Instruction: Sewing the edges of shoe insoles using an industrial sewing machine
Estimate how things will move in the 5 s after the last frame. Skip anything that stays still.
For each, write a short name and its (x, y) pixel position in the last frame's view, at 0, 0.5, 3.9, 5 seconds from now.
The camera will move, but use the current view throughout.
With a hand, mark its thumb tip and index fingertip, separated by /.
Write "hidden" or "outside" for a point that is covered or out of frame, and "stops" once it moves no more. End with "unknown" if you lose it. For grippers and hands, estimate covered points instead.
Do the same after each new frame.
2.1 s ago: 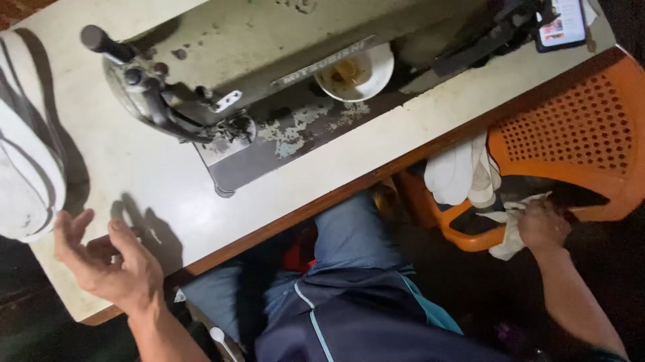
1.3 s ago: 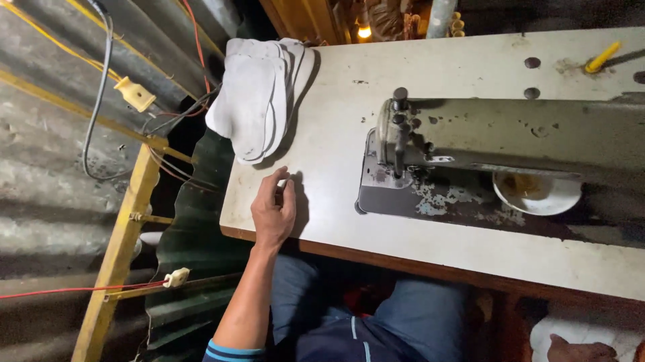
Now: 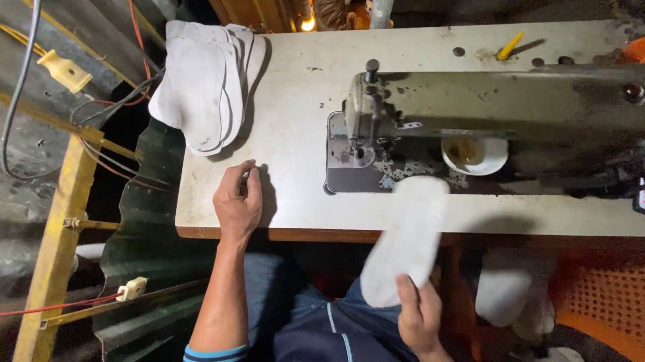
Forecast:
white shoe insole: (406, 241) (347, 225) (346, 210) (347, 207)
left hand: (251, 172)/(254, 165) (321, 209)/(337, 178) (348, 205)/(350, 176) (346, 197)/(345, 172)
right hand: (402, 280)/(398, 277) (353, 256)/(341, 260) unknown

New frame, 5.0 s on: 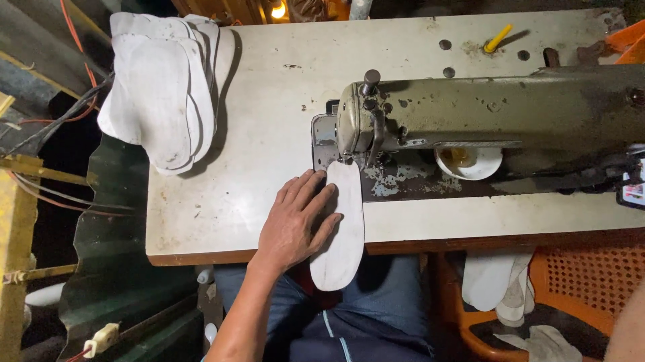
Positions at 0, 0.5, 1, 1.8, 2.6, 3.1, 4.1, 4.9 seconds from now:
white shoe insole: (341, 225) (339, 223) (339, 220) (343, 213) (341, 197) (342, 186) (344, 179) (342, 170)
left hand: (339, 215)/(335, 187) (339, 213)/(334, 187) (336, 213)/(330, 187) (338, 214)/(333, 187) (335, 212)/(332, 187) (350, 237)/(341, 193) (343, 226)/(336, 190) (337, 214)/(330, 176)

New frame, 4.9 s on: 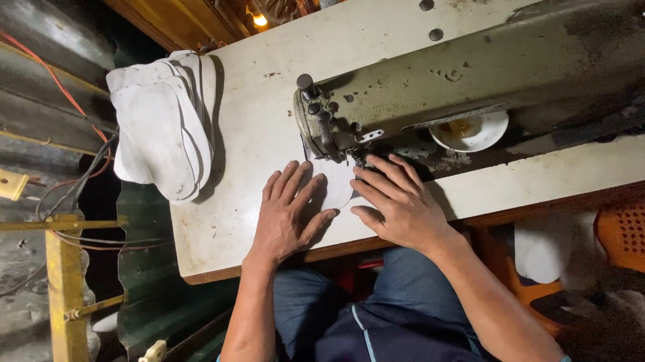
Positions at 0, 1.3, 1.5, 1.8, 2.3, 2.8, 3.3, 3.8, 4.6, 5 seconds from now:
white shoe insole: (331, 169) (326, 166) (322, 162) (294, 149) (300, 177) (323, 197) (342, 199) (348, 198) (341, 183) (339, 176)
left hand: (335, 214)/(321, 177) (315, 163)/(313, 142) (313, 167)/(308, 143) (315, 179)/(302, 155) (317, 207)/(308, 185) (350, 233)/(331, 210) (389, 251)/(371, 219) (378, 256)/(365, 224) (357, 236)/(344, 210) (351, 225)/(340, 201)
right hand: (353, 207)/(353, 186) (351, 215)/(352, 175) (352, 215)/(353, 176) (351, 216)/(353, 176) (352, 216)/(355, 176) (353, 215)/(354, 173) (365, 198)/(360, 174) (369, 195)/(361, 174) (374, 196)/(360, 189) (375, 197)/(359, 188)

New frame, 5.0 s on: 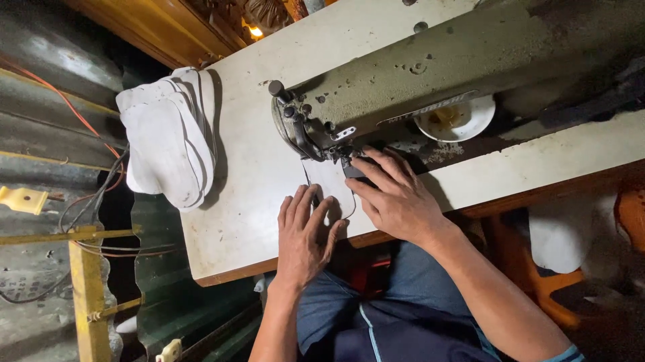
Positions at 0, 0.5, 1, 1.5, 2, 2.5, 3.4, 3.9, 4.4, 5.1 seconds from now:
white shoe insole: (329, 174) (326, 170) (327, 171) (322, 166) (315, 164) (285, 158) (289, 167) (285, 170) stops
left hand: (344, 221)/(332, 198) (338, 212)/(327, 188) (333, 200)/(318, 171) (330, 190)/(313, 163) (329, 185)/(311, 161) (336, 197)/(315, 173) (313, 195)/(302, 169) (312, 199)/(300, 169) (308, 199)/(297, 172) (305, 198)/(295, 172)
right hand: (365, 192)/(349, 184) (362, 193)/(348, 182) (351, 198)/(348, 181) (347, 205)/(347, 180) (346, 207)/(346, 178) (347, 206)/(346, 178) (346, 206)/(343, 182) outside outside outside

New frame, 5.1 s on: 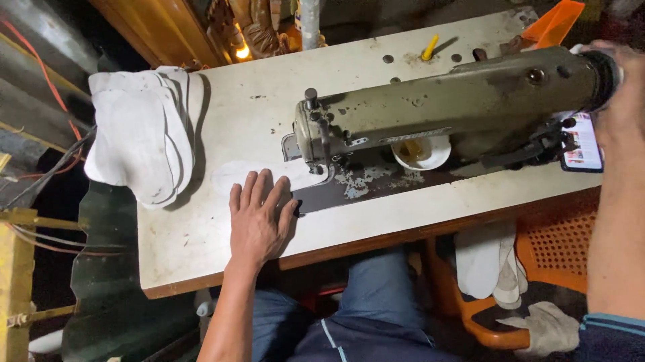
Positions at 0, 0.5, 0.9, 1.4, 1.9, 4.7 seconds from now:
white shoe insole: (272, 175) (270, 174) (271, 174) (273, 174) (270, 177) (326, 207)
left hand: (294, 204)/(285, 179) (295, 202)/(285, 180) (292, 203)/(282, 179) (294, 203)/(285, 179) (294, 203)/(286, 180) (364, 263)/(342, 221)
right hand: (614, 50)/(595, 44) (612, 53)/(597, 43) (626, 45)/(613, 43) (619, 50)/(600, 38) (615, 48)/(592, 42) unknown

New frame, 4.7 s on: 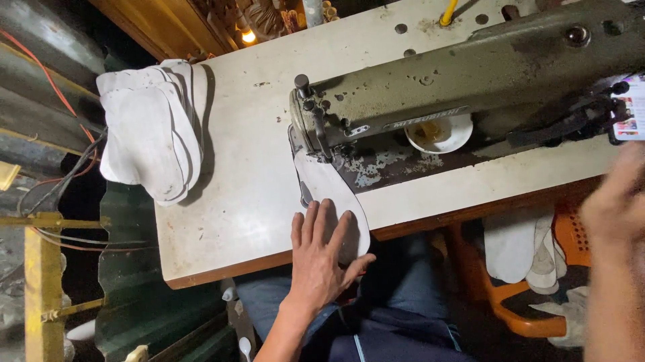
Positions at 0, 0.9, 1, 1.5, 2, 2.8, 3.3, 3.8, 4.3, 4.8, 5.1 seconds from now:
white shoe insole: (332, 199) (325, 189) (323, 187) (321, 183) (318, 182) (316, 177) stops
left hand: (374, 257)/(349, 213) (342, 249)/(333, 213) (340, 248)/(332, 213) (333, 238)/(320, 203) (335, 238)/(317, 195) (320, 220)/(312, 193) (327, 224)/(313, 194) (326, 220)/(312, 192) (321, 217)/(310, 182) stops

